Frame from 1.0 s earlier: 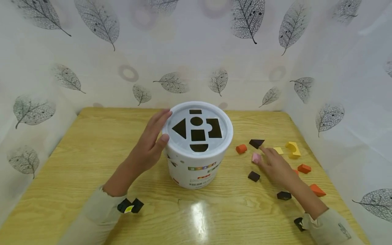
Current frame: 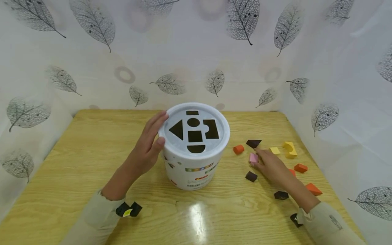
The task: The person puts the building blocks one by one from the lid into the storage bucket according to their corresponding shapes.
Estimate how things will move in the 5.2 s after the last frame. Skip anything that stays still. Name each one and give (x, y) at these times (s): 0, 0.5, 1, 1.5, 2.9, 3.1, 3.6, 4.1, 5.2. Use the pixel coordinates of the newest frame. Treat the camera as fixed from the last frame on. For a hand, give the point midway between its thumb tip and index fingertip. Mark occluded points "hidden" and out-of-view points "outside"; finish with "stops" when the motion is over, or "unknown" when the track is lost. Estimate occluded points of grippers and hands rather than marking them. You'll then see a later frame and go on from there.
pink semicircular block: (254, 158) (254, 157) (255, 157) (257, 154) (251, 147) (251, 146) (250, 145) (248, 142) (247, 139)
right hand: (252, 156) (253, 156) (254, 154) (255, 151) (251, 145) (249, 144) (248, 144) (246, 141) (243, 137)

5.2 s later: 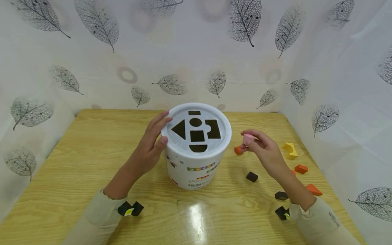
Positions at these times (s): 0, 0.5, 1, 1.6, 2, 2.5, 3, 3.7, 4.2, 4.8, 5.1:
pink semicircular block: (248, 140) (248, 135) (247, 134) (242, 132) (237, 128) (222, 129) (209, 134) (201, 141) (198, 145) hidden hidden
right hand: (245, 137) (245, 133) (245, 132) (241, 130) (237, 127) (223, 130) (210, 134) (202, 142) (199, 145) (200, 145) (207, 140)

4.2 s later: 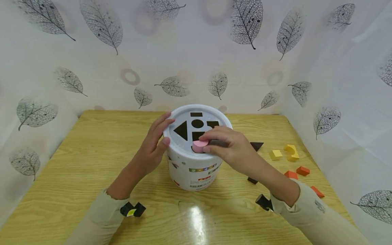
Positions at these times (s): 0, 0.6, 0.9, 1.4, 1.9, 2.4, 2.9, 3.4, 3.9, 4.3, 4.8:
right hand: (201, 146) (202, 146) (208, 141) (229, 136) (247, 134) (250, 140) (245, 146) (244, 147) (243, 148) (241, 150) (240, 151)

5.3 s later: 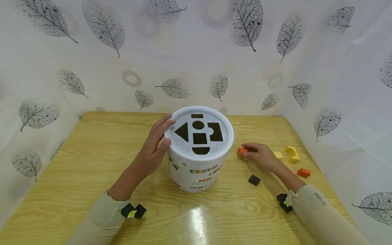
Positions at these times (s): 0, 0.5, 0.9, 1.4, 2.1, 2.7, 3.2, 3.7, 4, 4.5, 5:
orange cylinder block: (243, 152) (245, 147) (245, 144) (245, 142) (249, 133) (243, 122) (226, 118) (211, 116) (205, 116) (200, 120) (198, 122)
right hand: (243, 150) (244, 145) (244, 142) (244, 139) (247, 131) (243, 122) (225, 118) (211, 116) (205, 115) (198, 119) (196, 121)

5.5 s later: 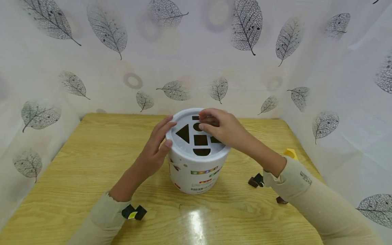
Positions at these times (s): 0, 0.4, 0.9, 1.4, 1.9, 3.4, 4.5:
right hand: (198, 121) (202, 118) (229, 107) (245, 117) (253, 127) (258, 148) (255, 151)

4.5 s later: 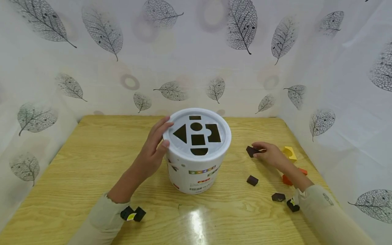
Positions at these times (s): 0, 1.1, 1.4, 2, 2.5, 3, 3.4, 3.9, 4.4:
dark brown triangular block: (252, 151) (250, 154) (250, 155) (249, 157) (247, 155) (247, 150) (245, 147) (247, 140) (244, 128)
right hand: (253, 149) (248, 153) (248, 154) (248, 155) (247, 154) (248, 148) (245, 146) (249, 139) (248, 127)

